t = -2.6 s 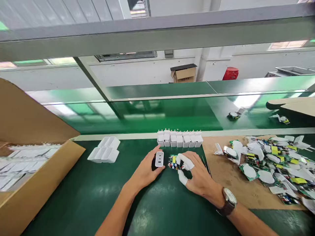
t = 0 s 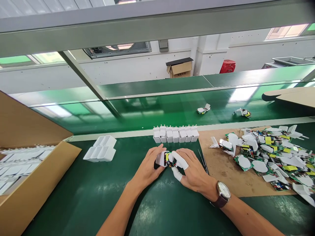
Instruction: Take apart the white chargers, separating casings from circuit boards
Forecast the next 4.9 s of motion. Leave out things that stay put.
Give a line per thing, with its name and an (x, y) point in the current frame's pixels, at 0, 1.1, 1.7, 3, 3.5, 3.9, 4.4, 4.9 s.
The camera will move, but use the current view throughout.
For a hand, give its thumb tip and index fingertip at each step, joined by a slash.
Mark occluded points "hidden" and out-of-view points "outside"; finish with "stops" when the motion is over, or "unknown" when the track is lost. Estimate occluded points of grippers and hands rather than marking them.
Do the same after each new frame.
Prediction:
white charger casing: (161, 159) (165, 159) (166, 161) (165, 158) (171, 160) (171, 159) (171, 160) (169, 162)
left hand: (164, 163)/(165, 148) (162, 160)/(165, 144) (171, 169)/(161, 142) (163, 159)/(159, 145) (171, 166)/(165, 148) (175, 169)/(172, 156) (173, 168)/(177, 161) (167, 169)/(168, 163)
right hand: (179, 168)/(170, 153) (172, 169)/(164, 160) (175, 167)/(164, 160) (172, 165)/(168, 159) (175, 157)/(169, 162) (174, 171)/(173, 152) (171, 171)/(170, 149) (170, 174)/(170, 150)

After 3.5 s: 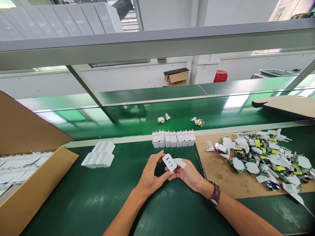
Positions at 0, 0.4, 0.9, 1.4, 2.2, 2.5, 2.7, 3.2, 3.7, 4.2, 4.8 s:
white charger casing: (169, 163) (170, 163) (169, 163) (167, 165) (149, 141) stops
circuit board with white plug cap: (163, 119) (163, 119) (163, 119) (163, 119) (163, 119) (158, 114) (177, 109) (223, 121) (268, 154) outside (173, 189)
circuit board with yellow transformer: (198, 122) (198, 122) (198, 122) (198, 122) (198, 122) (198, 122) (198, 122) (216, 124) outside hidden hidden
left hand: (169, 169)/(164, 151) (173, 172)/(170, 160) (171, 171)/(175, 164) (165, 172)/(167, 166) (142, 125)/(138, 123) (144, 121)/(140, 118) (157, 118)/(155, 115) (170, 129)/(171, 125) (232, 158)/(241, 150) (224, 146)/(216, 131) (156, 157)/(154, 159)
right hand: (174, 159)/(168, 165) (173, 174)/(171, 155) (169, 175)/(168, 153) (169, 177)/(168, 154) (164, 182)/(166, 178) (161, 175)/(160, 168) (160, 175)/(160, 169) (160, 178)/(162, 174) (161, 177)/(165, 175) (164, 181)/(170, 178) (166, 190)/(159, 187)

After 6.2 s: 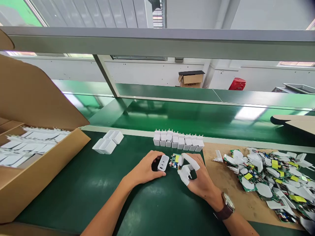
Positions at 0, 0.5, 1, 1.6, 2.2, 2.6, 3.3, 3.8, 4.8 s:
circuit board with white plug cap: (177, 162) (172, 164) (172, 164) (172, 163) (172, 163) (172, 164) (168, 163) (170, 165) (170, 167)
left hand: (164, 173)/(165, 158) (165, 169)/(167, 156) (163, 169)/(169, 157) (165, 168)/(169, 156) (166, 169)/(169, 156) (165, 169)/(170, 157) (166, 164)/(163, 144) (166, 164)/(161, 144) (166, 161)/(166, 150)
right hand: (185, 168)/(182, 154) (180, 174)/(176, 159) (181, 174)/(176, 158) (180, 172)/(177, 156) (180, 173)/(177, 156) (180, 174)/(177, 158) (172, 175)/(168, 165) (175, 172)/(167, 167) (174, 175)/(170, 168)

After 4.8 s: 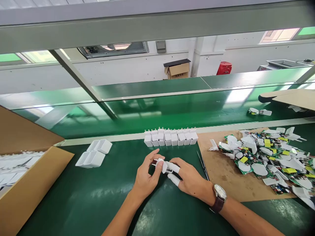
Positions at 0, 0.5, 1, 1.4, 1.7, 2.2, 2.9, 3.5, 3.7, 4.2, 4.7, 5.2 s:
white charger casing: (161, 165) (170, 165) (170, 168) (169, 165) (168, 164) (168, 165) (169, 169) (171, 169) (170, 168) (168, 164) (167, 167) (167, 168)
left hand: (160, 163)/(158, 150) (173, 176)/(164, 155) (173, 177)/(165, 158) (171, 175)/(167, 156) (174, 178)/(155, 146) (171, 174)/(152, 145) (173, 177)/(161, 155) (175, 179)/(164, 156) (173, 177)/(164, 155) (162, 171)/(159, 150) (168, 174)/(169, 172) (170, 175)/(168, 176)
right hand: (171, 174)/(166, 168) (174, 164)/(168, 160) (174, 163)/(166, 166) (174, 163)/(168, 158) (176, 171)/(168, 165) (176, 171)/(167, 166) (173, 166)/(166, 165) (173, 165)/(166, 164) (174, 164)/(167, 162) (168, 178)/(172, 153) (169, 178)/(170, 154) (169, 179)/(169, 154)

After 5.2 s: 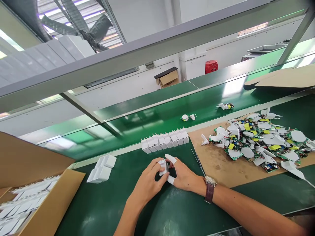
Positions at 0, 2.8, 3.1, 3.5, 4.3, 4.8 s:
white charger casing: (163, 167) hidden hidden hidden (140, 150) (140, 150)
circuit board with white plug cap: (226, 106) (210, 118) (209, 120) (178, 154) (167, 162) (170, 160)
white charger casing: hidden hidden hidden hidden (106, 160) (115, 161)
left hand: (166, 172)/(163, 174) (210, 125)/(208, 121) (212, 130)/(210, 123) (177, 162)/(182, 156) (111, 159)/(101, 158) (118, 164)/(109, 162)

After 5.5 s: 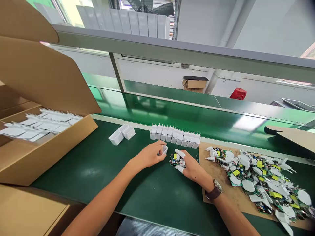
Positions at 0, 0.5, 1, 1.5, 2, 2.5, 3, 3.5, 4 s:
white charger casing: (163, 150) (162, 154) (163, 151) (168, 155) (169, 156) (169, 157) (169, 157) (169, 157) (173, 158)
left hand: (164, 155)/(159, 157) (166, 168)/(167, 144) (163, 158)/(166, 140) (168, 160)/(172, 145) (169, 161)/(174, 146) (168, 161)/(174, 145) (169, 162)/(174, 147) (169, 161)/(174, 147) (171, 165)/(175, 147)

